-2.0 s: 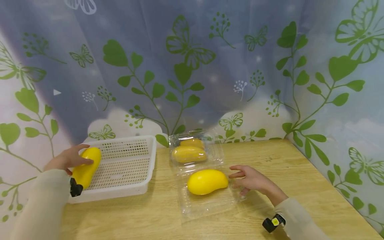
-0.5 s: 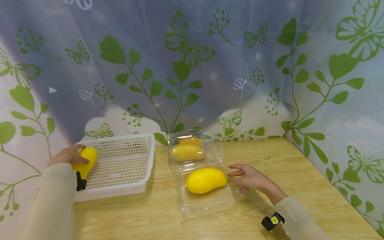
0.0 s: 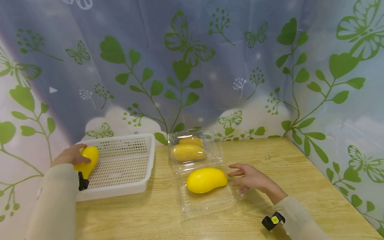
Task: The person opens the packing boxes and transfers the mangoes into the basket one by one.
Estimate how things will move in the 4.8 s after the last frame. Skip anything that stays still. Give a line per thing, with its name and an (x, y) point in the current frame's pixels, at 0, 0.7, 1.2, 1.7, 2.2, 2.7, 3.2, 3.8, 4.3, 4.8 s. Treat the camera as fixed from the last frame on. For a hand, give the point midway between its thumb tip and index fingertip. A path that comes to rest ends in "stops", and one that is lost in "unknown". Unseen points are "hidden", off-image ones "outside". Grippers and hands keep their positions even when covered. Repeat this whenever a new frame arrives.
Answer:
yellow mango: (86, 163) (88, 164) (89, 169) (89, 170) (91, 170) (91, 170) (86, 171) stops
left hand: (93, 153) (96, 153) (96, 157) (95, 157) (96, 158) (96, 157) (104, 141) (151, 131) (192, 158) (202, 166)

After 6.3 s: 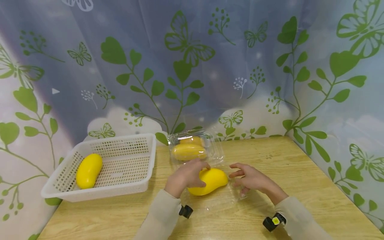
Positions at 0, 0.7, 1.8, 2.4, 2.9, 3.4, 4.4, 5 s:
yellow mango: (208, 181) (208, 185) (208, 176) (205, 173) (201, 168) (197, 165) (186, 162) (175, 160)
left hand: (207, 174) (206, 179) (207, 170) (204, 167) (199, 164) (194, 162) (184, 159) (174, 156)

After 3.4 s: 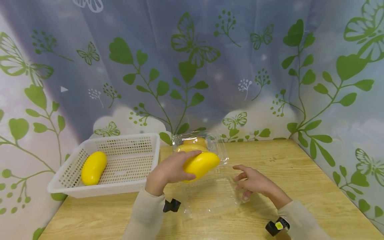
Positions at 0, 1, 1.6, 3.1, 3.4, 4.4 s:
yellow mango: (200, 165) (189, 162) (179, 160) (157, 152) (152, 152) (139, 148)
left hand: (198, 162) (187, 159) (178, 156) (159, 148) (155, 148) (143, 144)

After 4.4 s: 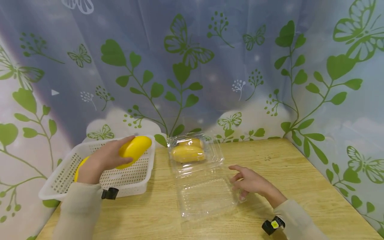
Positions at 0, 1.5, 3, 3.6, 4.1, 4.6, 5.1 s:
yellow mango: (133, 151) (122, 150) (110, 153) (103, 158) (102, 161) (101, 164) (104, 174)
left hand: (137, 147) (127, 145) (115, 149) (109, 153) (107, 156) (108, 157) (107, 154)

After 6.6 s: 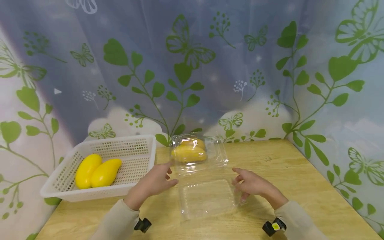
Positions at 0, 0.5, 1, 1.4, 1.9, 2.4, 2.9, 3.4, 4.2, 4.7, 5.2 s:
clear plastic clamshell box: (205, 182) (207, 182) (216, 181) (220, 180) (228, 177) (236, 174) (246, 171) (256, 169) (268, 166) (274, 166) (275, 167)
left hand: (177, 170) (185, 185) (191, 181) (195, 184) (201, 175) (211, 171) (220, 168) (230, 166) (245, 164) (251, 163) (243, 156)
right hand: (231, 174) (234, 174) (240, 174) (245, 174) (251, 172) (261, 170) (269, 167) (278, 166) (289, 159) (294, 158) (295, 149)

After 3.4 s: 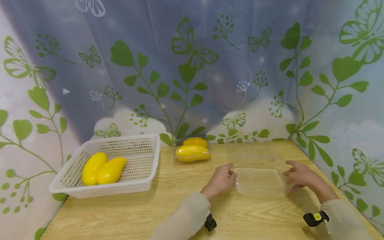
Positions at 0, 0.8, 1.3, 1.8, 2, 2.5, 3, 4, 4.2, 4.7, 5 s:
clear plastic clamshell box: (259, 169) (271, 167) (278, 166) stops
clear plastic box of two mangoes: (193, 150) (193, 150) (193, 150) (193, 150) (193, 150) (193, 150) (194, 149) (199, 159) (200, 161) (202, 168) (203, 171)
left hand: (233, 166) (248, 164) (254, 163) (246, 156) (231, 155) (188, 145) (177, 143) (184, 153) (185, 156) (186, 163) (186, 165)
right hand: (282, 167) (293, 160) (298, 158) (299, 150) (284, 144) (230, 144) (210, 141) (210, 152) (211, 155) (214, 163) (215, 168)

